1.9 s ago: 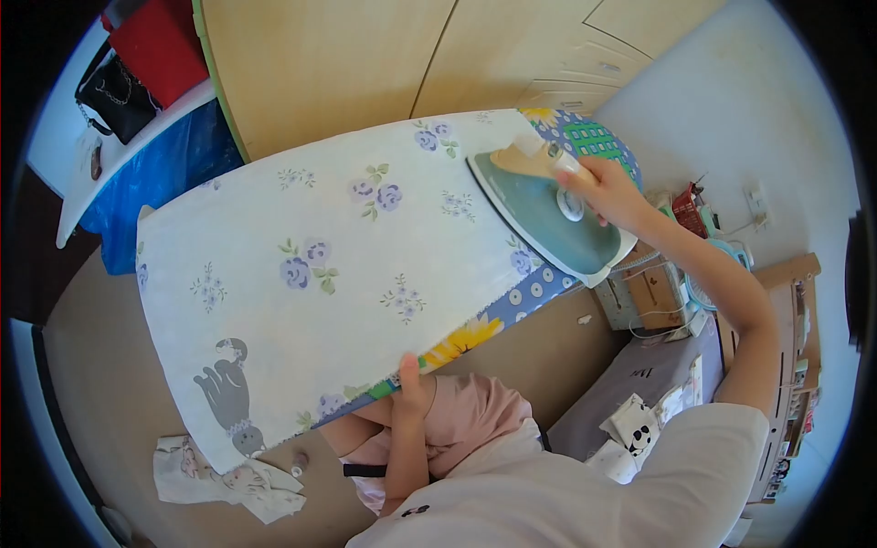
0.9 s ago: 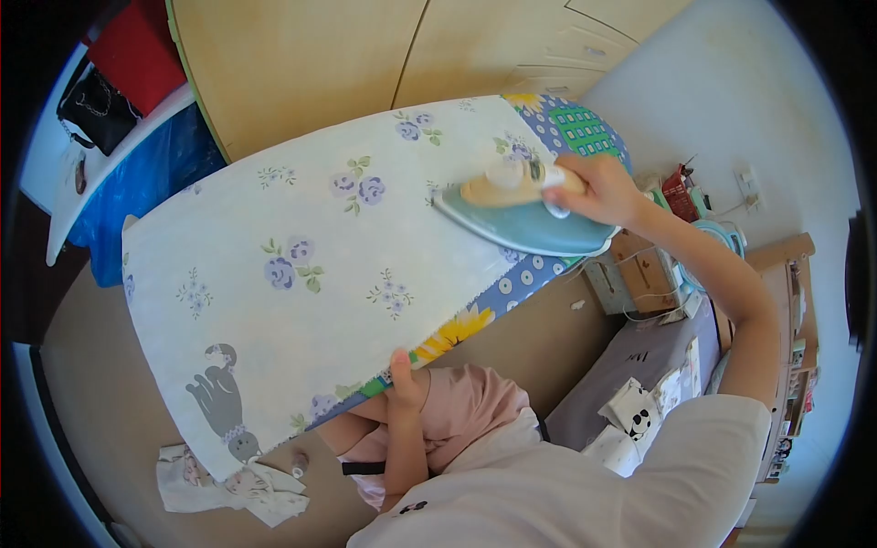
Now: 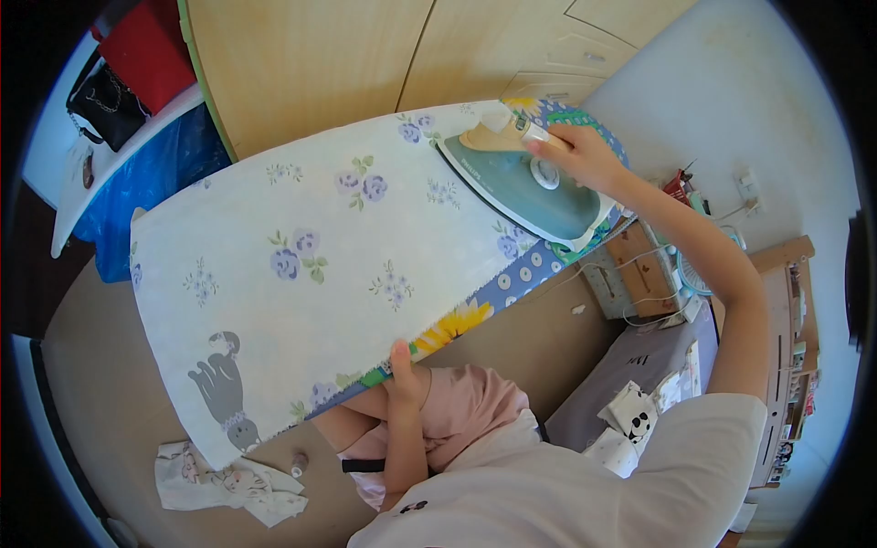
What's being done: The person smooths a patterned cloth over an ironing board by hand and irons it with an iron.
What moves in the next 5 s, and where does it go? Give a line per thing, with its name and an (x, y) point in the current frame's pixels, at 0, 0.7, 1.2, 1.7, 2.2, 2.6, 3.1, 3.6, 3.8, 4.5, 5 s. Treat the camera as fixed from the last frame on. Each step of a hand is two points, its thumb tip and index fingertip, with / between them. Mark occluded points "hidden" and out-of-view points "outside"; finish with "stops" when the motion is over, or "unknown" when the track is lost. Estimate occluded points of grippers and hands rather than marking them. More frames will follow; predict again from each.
green and cream steam iron: (526, 178) (514, 170) (506, 191) (499, 205) (495, 196) (494, 159) (487, 172) (534, 156) (590, 169) (600, 167) (351, 245)
left hand: (384, 346)/(386, 325) (385, 350)/(385, 327) (382, 346)/(372, 324) (380, 347)/(377, 324) (379, 348)/(374, 326) (381, 351)/(383, 330) (406, 345)/(410, 329) (394, 352)/(407, 337) (395, 350)/(410, 336) (407, 351)/(434, 348) (352, 443)/(383, 452)
right hand: (529, 147)/(544, 151) (517, 141)/(533, 144) (523, 179)/(525, 159) (525, 197)/(520, 166) (516, 176)/(521, 153) (496, 133)/(514, 125) (498, 155)/(515, 139) (534, 122)/(553, 128) (592, 136)/(608, 151) (635, 126)/(624, 140) (353, 189)/(338, 208)

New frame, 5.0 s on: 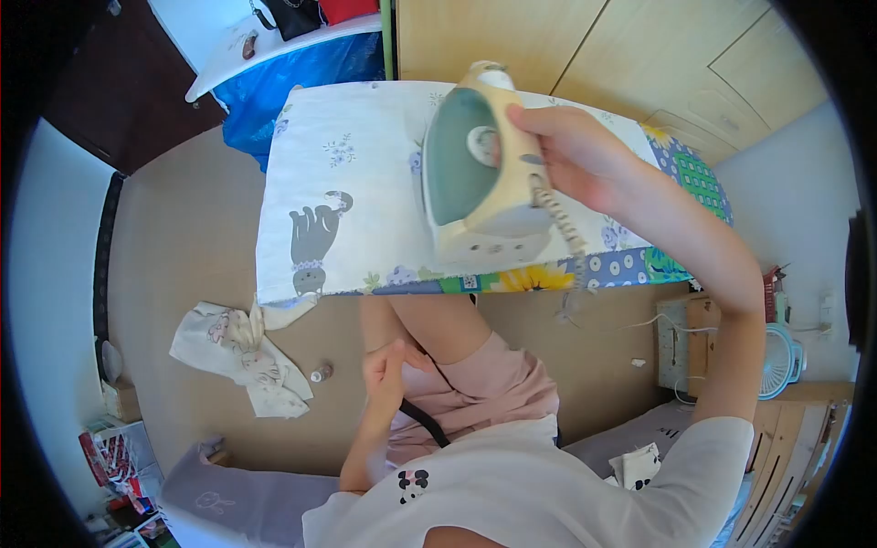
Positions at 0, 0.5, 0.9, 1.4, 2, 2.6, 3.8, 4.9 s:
green and cream steam iron: (485, 167) (468, 180) (468, 180) (477, 171) (597, 189) (639, 197) stops
white cloth with purple flowers and gray cats: (418, 186) (418, 186) (538, 181) (535, 181) (559, 193) (570, 207) (478, 190) (512, 190)
left hand: (397, 342)/(418, 368) (326, 326)/(352, 320) (437, 125)/(451, 130) (495, 128)/(505, 145) (626, 155)/(620, 172) (593, 182)/(587, 165) (376, 294)/(360, 235) (314, 217)/(308, 172)
right hand: (511, 109)/(491, 124) (654, 147)/(647, 128) (650, 154)/(653, 156) (648, 144)/(653, 149) (711, 183)/(715, 189) (732, 224)/(735, 208) (744, 229)/(745, 226) (687, 186)/(697, 175)

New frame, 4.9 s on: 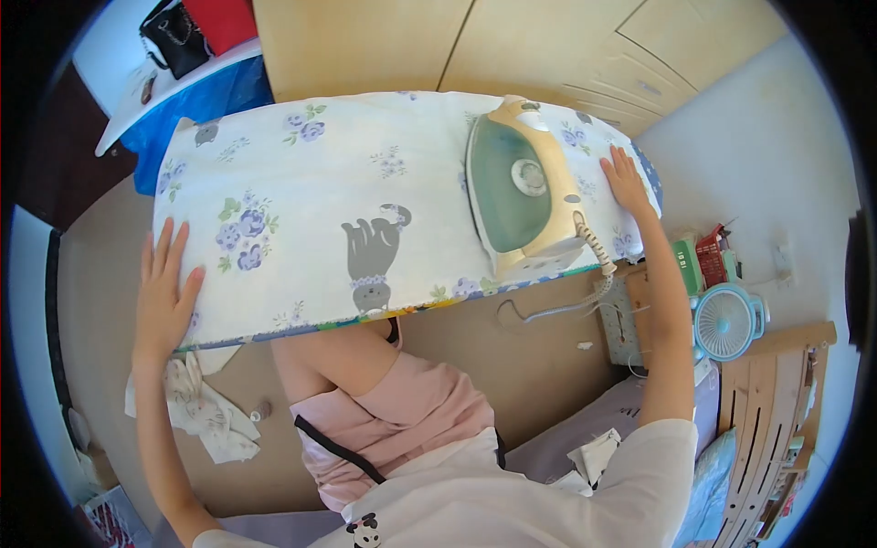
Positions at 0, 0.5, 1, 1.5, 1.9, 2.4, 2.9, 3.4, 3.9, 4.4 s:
green and cream steam iron: (525, 189) (519, 184) (626, 183) (520, 149) (499, 157) (501, 150) (497, 153) (490, 148) (481, 174) (502, 180)
left hand: (195, 271)/(184, 227) (192, 278)/(177, 232) (191, 265)/(177, 222) (210, 246)/(202, 199) stops
right hand: (601, 163)/(612, 149) (531, 155)/(548, 99) (651, 153)/(635, 105) (546, 131)/(523, 96) (525, 145)/(508, 120) (515, 129)/(517, 114) (515, 127)/(516, 108) (519, 123)/(519, 102) (517, 155)/(516, 134) (529, 170)/(521, 151)

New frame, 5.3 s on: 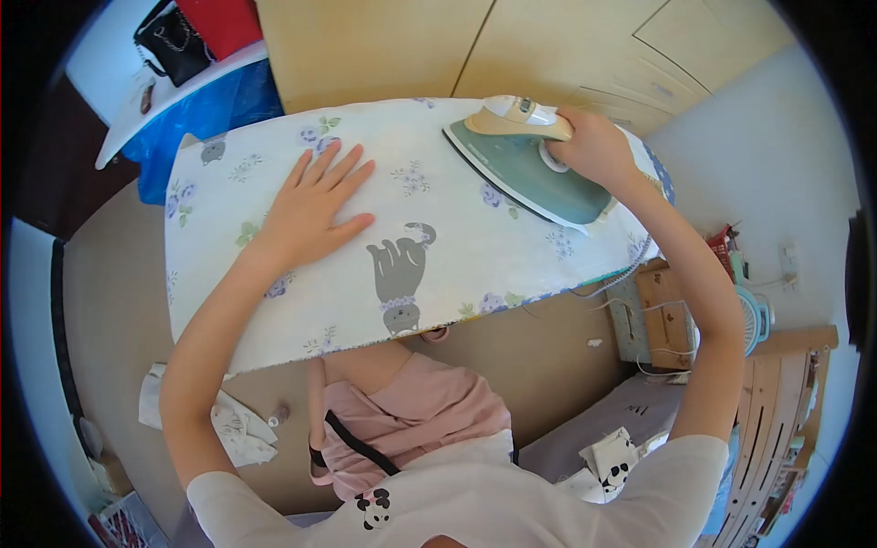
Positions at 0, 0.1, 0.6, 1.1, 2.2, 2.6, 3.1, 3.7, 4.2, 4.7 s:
green and cream steam iron: (529, 159) (530, 159) (529, 189) (528, 204) (521, 220) (526, 242) (529, 246) (523, 228) (538, 255) (535, 254)
right hand: (555, 145)/(553, 122) (551, 146)/(551, 125) (563, 175)/(566, 160) (563, 192)/(563, 175) (556, 208)/(558, 192) (558, 226)/(564, 212) (562, 230)/(568, 216) (554, 217)/(566, 201) (571, 237)/(574, 224) (571, 239)/(575, 223)

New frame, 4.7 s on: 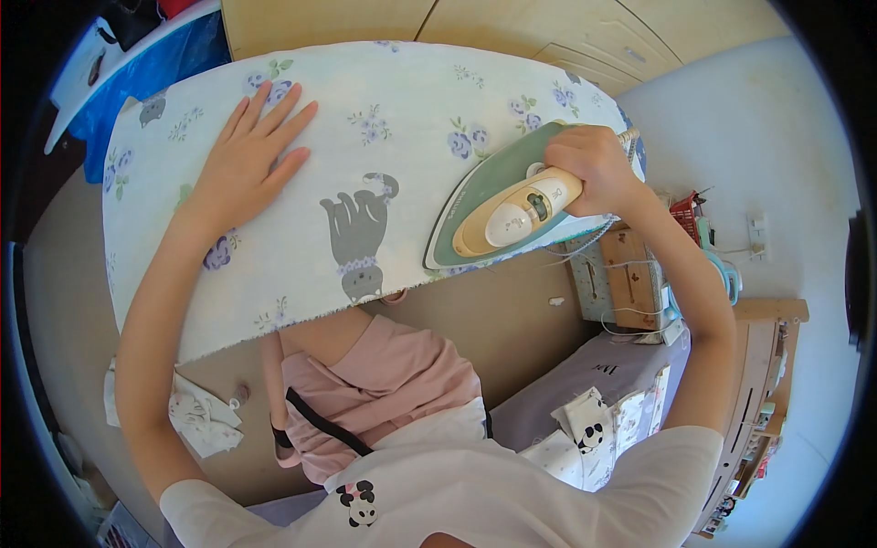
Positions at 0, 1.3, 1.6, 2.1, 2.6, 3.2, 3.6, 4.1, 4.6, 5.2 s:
green and cream steam iron: (508, 204) (508, 204) (508, 204) (506, 202) (511, 203) (507, 197) (504, 184) (544, 220) (641, 209) (398, 159)
left hand: (292, 150)/(310, 108) (344, 186)/(339, 181) (374, 256)/(388, 231) (241, 85)/(256, 100) (195, 53)/(173, 9) unknown
right hand: (549, 189)/(555, 172) (552, 186)/(555, 168) (552, 187)/(554, 169) (550, 185)/(556, 168) (548, 185)/(555, 171) (550, 177)/(560, 164) (548, 166)/(557, 156) (581, 217)/(582, 204) (657, 211)/(657, 208) (409, 87)/(393, 97)

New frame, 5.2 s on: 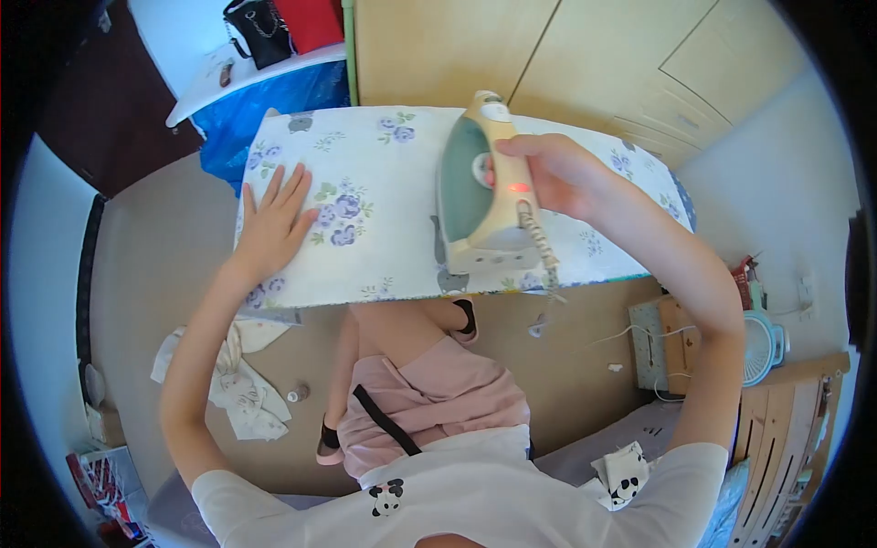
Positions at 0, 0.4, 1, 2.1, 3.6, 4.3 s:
green and cream steam iron: (489, 188) (429, 189) (457, 189) (561, 193) (611, 195) (554, 185)
white cloth with purple flowers and gray cats: (423, 203) (423, 203) (492, 198) (440, 207) (451, 208) (451, 208)
left hand: (308, 213)/(304, 175) (301, 212)/(302, 181) (429, 131)/(461, 156) (588, 179)/(582, 184) (365, 172)/(364, 138) (354, 175)/(352, 138)
right hand: (499, 142)/(488, 148) (443, 144)/(429, 145) (626, 193)/(637, 174) (673, 200)/(676, 185) (618, 175)/(616, 162) (547, 144)/(550, 139)

